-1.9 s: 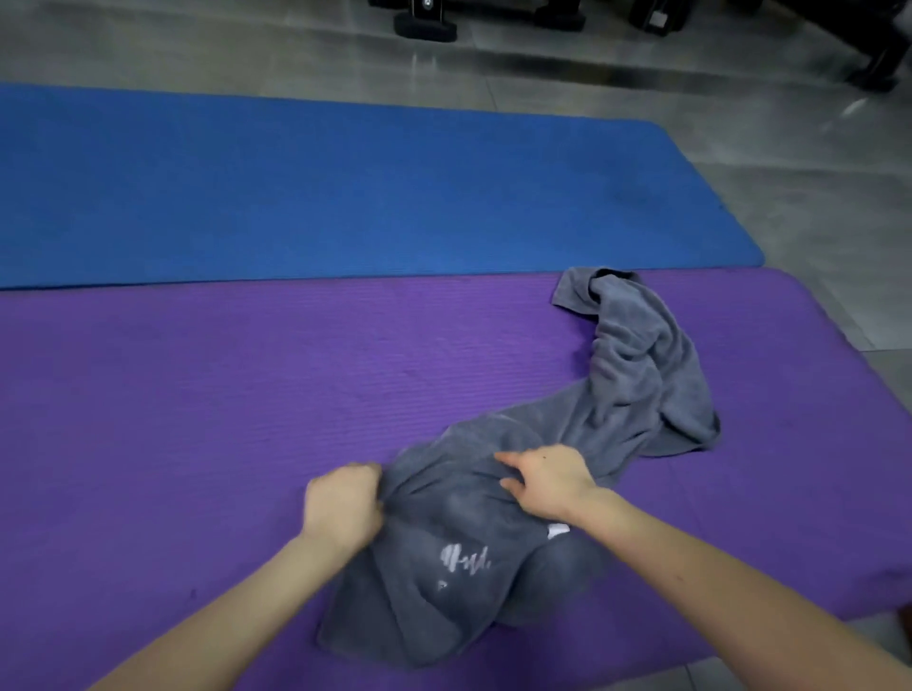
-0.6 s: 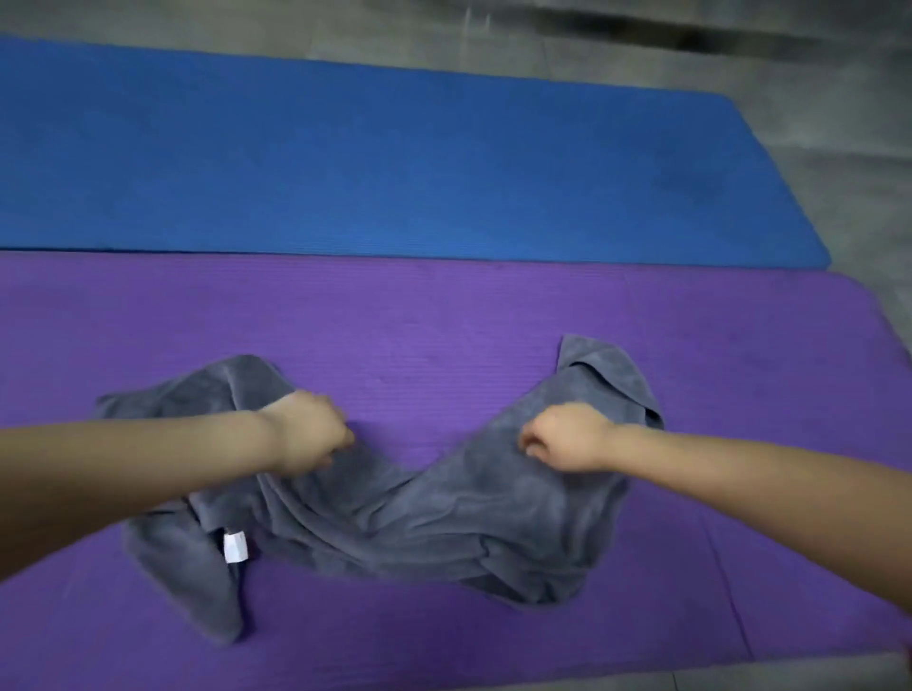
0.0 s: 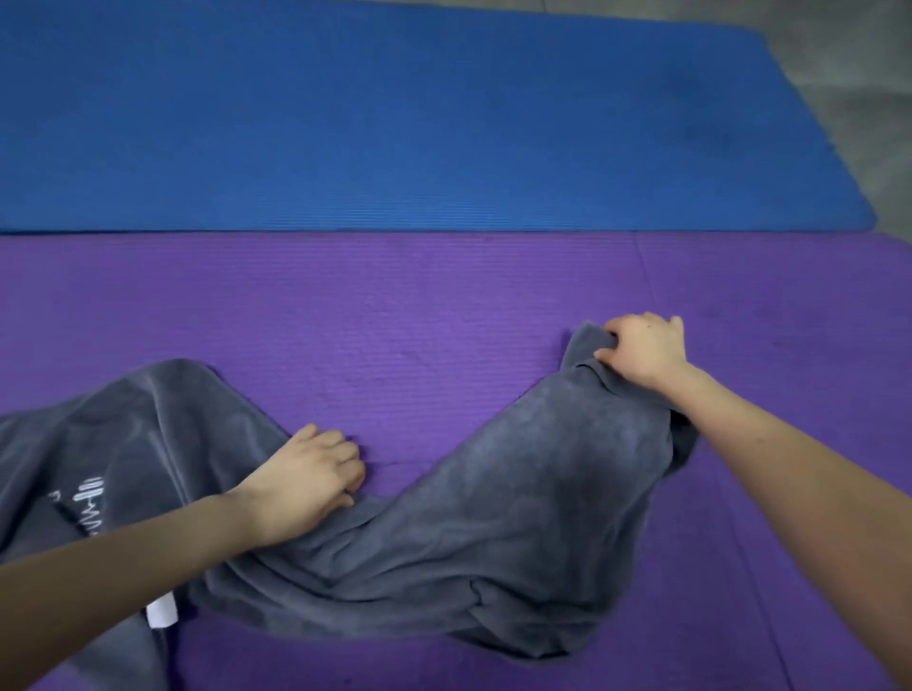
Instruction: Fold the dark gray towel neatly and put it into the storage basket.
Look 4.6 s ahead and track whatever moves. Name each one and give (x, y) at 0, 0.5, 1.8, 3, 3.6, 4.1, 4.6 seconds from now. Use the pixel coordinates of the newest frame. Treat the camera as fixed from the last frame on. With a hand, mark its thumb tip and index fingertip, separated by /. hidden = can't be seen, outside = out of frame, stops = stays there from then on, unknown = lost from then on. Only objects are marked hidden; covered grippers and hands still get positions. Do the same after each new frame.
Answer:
dark gray towel: (392, 541) (367, 436) (380, 424) (451, 431) (449, 460) stops
left hand: (348, 509)/(340, 493) (266, 288)/(248, 277) (593, 422)/(579, 391) (508, 560)/(548, 498) (548, 381)/(530, 336) (517, 349)/(523, 317) outside/(8, 408)
right hand: (596, 345)/(606, 340) (664, 255)/(692, 239) (606, 385)/(626, 351) (778, 593)/(789, 513) (634, 346)/(638, 315) (613, 334)/(620, 305) (315, 418)/(337, 403)

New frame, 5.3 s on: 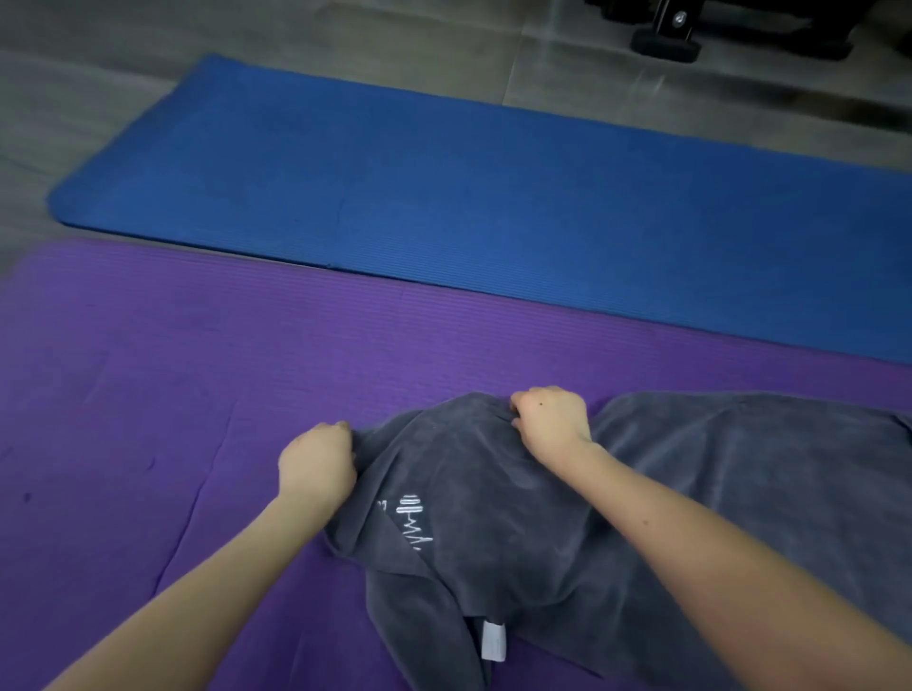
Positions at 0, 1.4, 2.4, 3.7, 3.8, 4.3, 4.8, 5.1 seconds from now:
dark gray towel: (663, 541) (675, 519) (614, 524) (580, 514) stops
left hand: (342, 445)/(338, 443) (297, 566)/(296, 576) (198, 631)/(194, 575) (374, 368)/(358, 335) (373, 370)/(357, 335) (543, 547)/(535, 524) outside outside
right hand: (520, 405)/(516, 399) (574, 597)/(564, 611) (512, 680)/(534, 655) (445, 409)/(463, 363) (447, 411)/(464, 365) (742, 648)/(732, 619) outside outside

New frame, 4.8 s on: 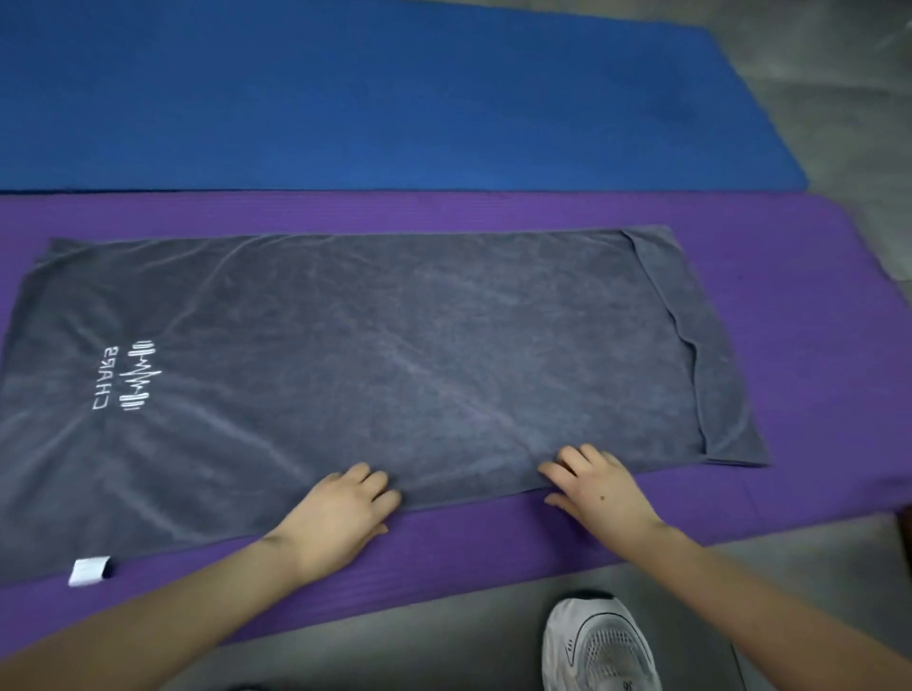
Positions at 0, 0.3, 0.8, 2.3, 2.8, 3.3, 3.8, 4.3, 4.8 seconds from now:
dark gray towel: (385, 368) (385, 368) (385, 368) (385, 368) (385, 368) (385, 368) (385, 368) (347, 385) (328, 400)
left hand: (368, 549)/(377, 523) (378, 543)/(380, 537) (522, 350)/(536, 329) (590, 342)/(590, 318) (581, 311)/(585, 287) (231, 293)/(229, 281) outside outside outside
right hand: (553, 507)/(550, 478) (559, 509)/(551, 502) (687, 363)/(695, 361) (646, 283)/(654, 264) (681, 395)/(680, 387) (437, 359)/(435, 349) (172, 333)/(171, 314) (67, 279)/(19, 260) (110, 254)/(106, 259)

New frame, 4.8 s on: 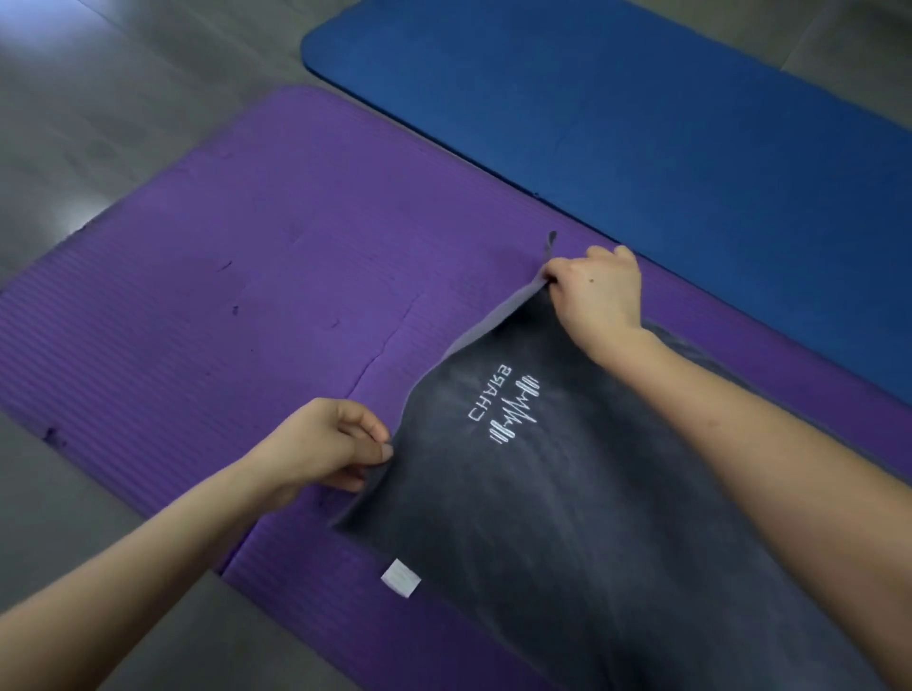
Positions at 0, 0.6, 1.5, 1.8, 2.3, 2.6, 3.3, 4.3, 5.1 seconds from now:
dark gray towel: (627, 534) outside outside outside outside outside outside (889, 690) outside
left hand: (389, 451)/(385, 446) outside outside outside (908, 551)/(884, 508) (881, 574)/(879, 529) outside outside outside
right hand: (567, 288)/(558, 288) outside outside outside outside outside outside outside outside

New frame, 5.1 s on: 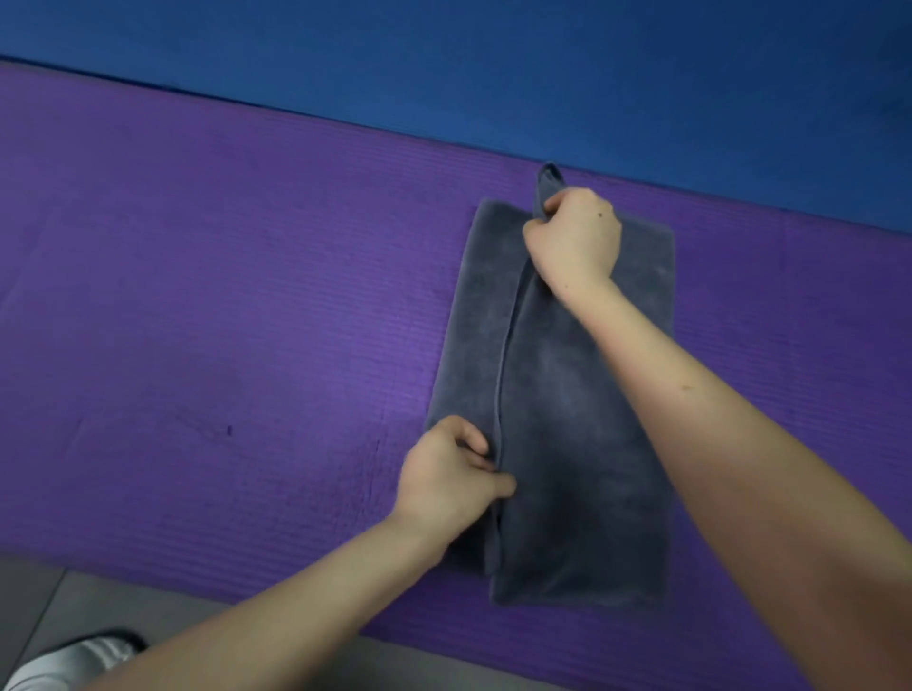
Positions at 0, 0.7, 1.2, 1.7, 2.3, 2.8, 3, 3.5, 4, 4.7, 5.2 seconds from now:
dark gray towel: (556, 399) (549, 408) (502, 416) (510, 436) (524, 377) (527, 377) (535, 375) (518, 382) (528, 391) (494, 342) (489, 338)
left hand: (509, 482)/(482, 454) (417, 482)/(412, 443) (402, 357)/(404, 333) (309, 479)/(345, 460) (373, 275)/(374, 278) (439, 413)/(452, 364) (372, 379)/(462, 352) (436, 453)/(486, 436) (530, 536)/(549, 507) (437, 364)/(436, 358) (440, 454)/(484, 381)
right hand: (549, 221)/(548, 221) (632, 349)/(636, 338) (567, 544)/(600, 501) (704, 576)/(655, 547) (705, 377)/(711, 398) (627, 477)/(632, 408) (674, 482)/(650, 425) (547, 503)/(541, 491) (579, 587)/(560, 494) (496, 361)/(506, 314) (537, 474)/(505, 390)

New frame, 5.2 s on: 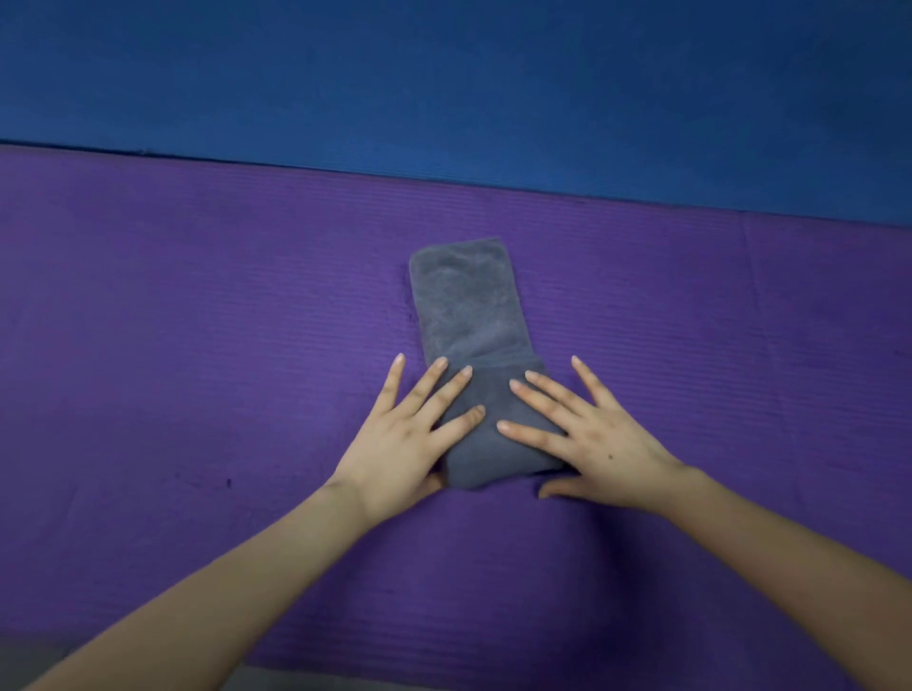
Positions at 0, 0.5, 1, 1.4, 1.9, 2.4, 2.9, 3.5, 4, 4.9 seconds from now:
dark gray towel: (477, 363) (519, 479) (512, 393) (501, 387) (495, 365) (596, 450) hidden hidden hidden outside
left hand: (442, 484)/(477, 406) (491, 599)/(506, 484) (479, 380)/(469, 326) (469, 386)/(466, 332) (477, 381)/(464, 321) (548, 465)/(525, 354) unknown
right hand: (540, 492)/(498, 413) (562, 564)/(533, 478) (537, 330)/(537, 294) (533, 393)/(535, 335) (518, 388)/(532, 330) (627, 452)/(624, 371) unknown

